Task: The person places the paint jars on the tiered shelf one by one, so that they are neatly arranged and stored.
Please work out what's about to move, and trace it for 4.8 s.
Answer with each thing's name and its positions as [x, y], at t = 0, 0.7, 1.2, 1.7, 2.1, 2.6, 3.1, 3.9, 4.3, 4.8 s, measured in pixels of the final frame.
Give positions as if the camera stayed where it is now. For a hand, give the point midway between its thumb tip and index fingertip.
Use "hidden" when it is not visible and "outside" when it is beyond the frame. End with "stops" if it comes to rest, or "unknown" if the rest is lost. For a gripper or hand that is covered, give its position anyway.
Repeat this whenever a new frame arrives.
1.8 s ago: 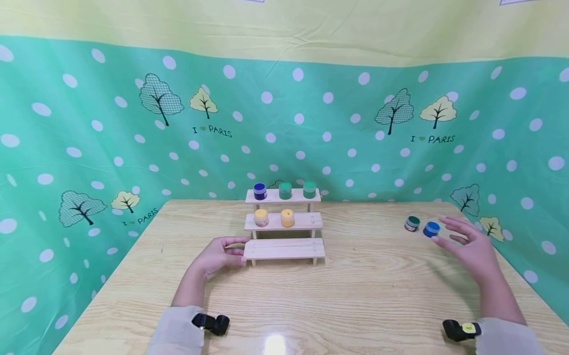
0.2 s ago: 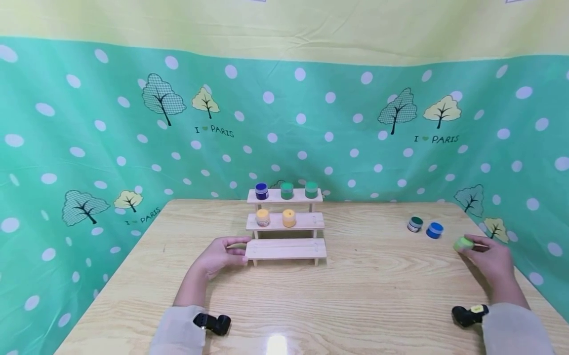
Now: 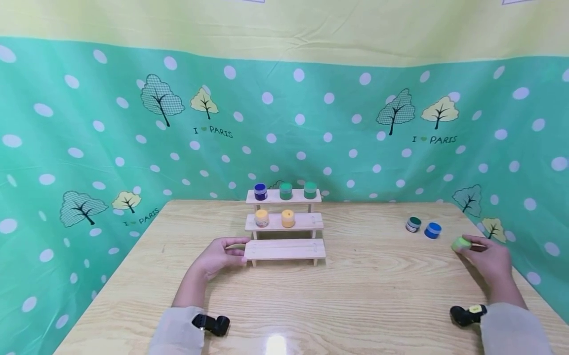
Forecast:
light green paint jar: [461, 245] [457, 241] [446, 238] [433, 233] [419, 232] [399, 231] [378, 230] [348, 225] [336, 219] [324, 216]
right hand: [463, 244] [456, 239] [447, 237] [434, 232] [421, 232] [398, 230] [377, 229] [345, 224] [333, 220] [321, 216]

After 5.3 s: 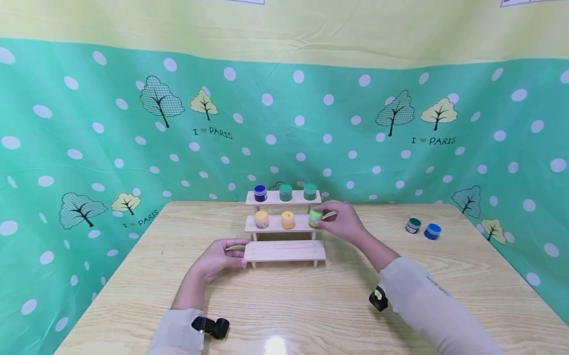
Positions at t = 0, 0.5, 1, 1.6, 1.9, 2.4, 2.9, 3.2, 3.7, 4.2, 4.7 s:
right hand: [312, 218] [309, 218] [311, 217] [327, 223] [338, 224] [353, 226] [372, 227] [385, 227] [408, 227] [422, 227] [430, 227]

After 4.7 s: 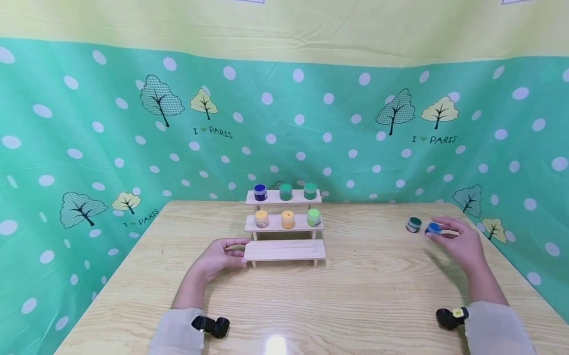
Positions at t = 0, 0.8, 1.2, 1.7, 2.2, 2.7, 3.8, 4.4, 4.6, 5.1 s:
bright blue paint jar: [433, 230] [432, 230] [433, 230] [433, 230] [434, 229] [432, 223] [413, 223] [400, 222] [393, 223] [374, 227]
right hand: [430, 226] [433, 228] [430, 230] [432, 230] [433, 228] [430, 221] [412, 222] [398, 222] [391, 222] [371, 228]

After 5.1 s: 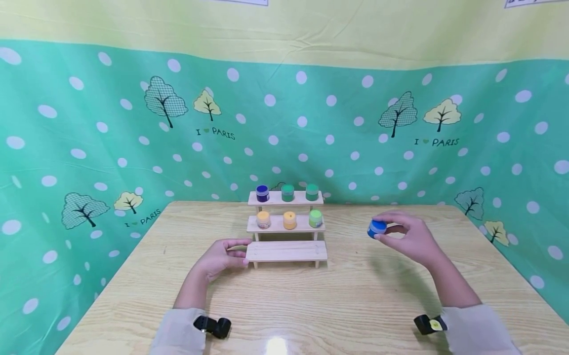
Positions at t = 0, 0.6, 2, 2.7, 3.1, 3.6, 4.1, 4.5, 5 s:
bright blue paint jar: [377, 229] [355, 234] [306, 246] [286, 248] [281, 249] stops
right hand: [374, 229] [350, 235] [299, 247] [280, 248] [274, 249] [271, 248] [279, 248] [290, 247] [301, 249]

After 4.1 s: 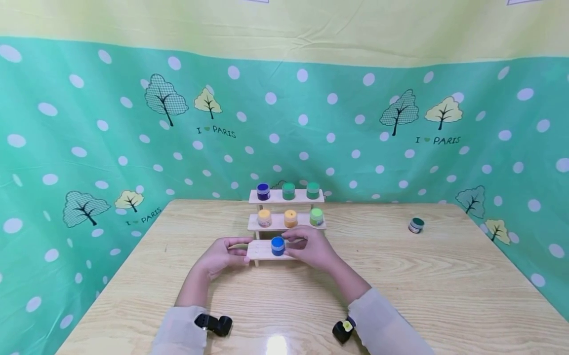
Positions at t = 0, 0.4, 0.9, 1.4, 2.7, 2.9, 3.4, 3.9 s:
right hand: [280, 246] [291, 246] [302, 248] [324, 244] [379, 228] [386, 227] [401, 225] [414, 225]

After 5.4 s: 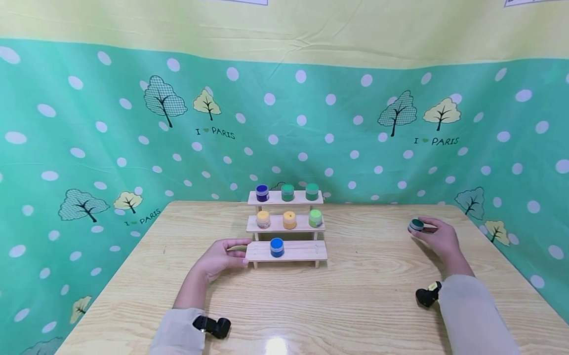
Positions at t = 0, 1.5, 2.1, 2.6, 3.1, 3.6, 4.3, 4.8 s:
dark green paint jar: [415, 226] [408, 221] [399, 221] [387, 223] [371, 230] [356, 231] [331, 238] [316, 241]
right hand: [415, 227] [407, 221] [398, 220] [387, 224] [370, 230] [355, 233] [329, 241] [312, 243]

